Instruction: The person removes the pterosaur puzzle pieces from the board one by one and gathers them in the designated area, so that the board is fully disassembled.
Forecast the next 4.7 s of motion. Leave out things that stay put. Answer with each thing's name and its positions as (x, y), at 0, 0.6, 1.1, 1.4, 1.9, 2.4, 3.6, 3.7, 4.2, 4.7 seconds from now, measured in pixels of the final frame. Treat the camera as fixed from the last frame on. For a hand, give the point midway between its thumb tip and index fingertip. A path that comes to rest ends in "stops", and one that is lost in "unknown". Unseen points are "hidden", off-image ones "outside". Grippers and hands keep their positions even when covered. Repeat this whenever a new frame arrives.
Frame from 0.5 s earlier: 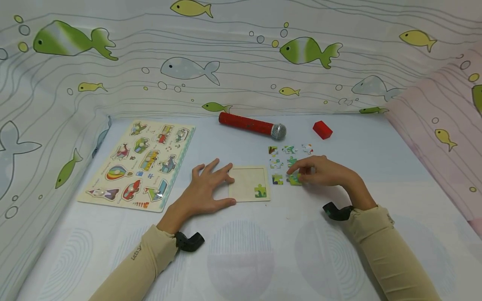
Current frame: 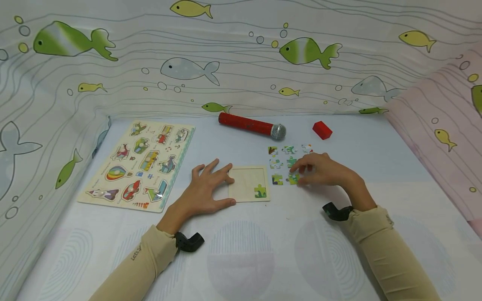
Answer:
green corner jigsaw piece: (261, 191) (261, 191) (261, 191) (261, 191) (260, 193) (260, 192) (312, 175) (313, 176) stops
right hand: (291, 179) (288, 181) (267, 184) (257, 193) (257, 195) (257, 190) (308, 173) stops

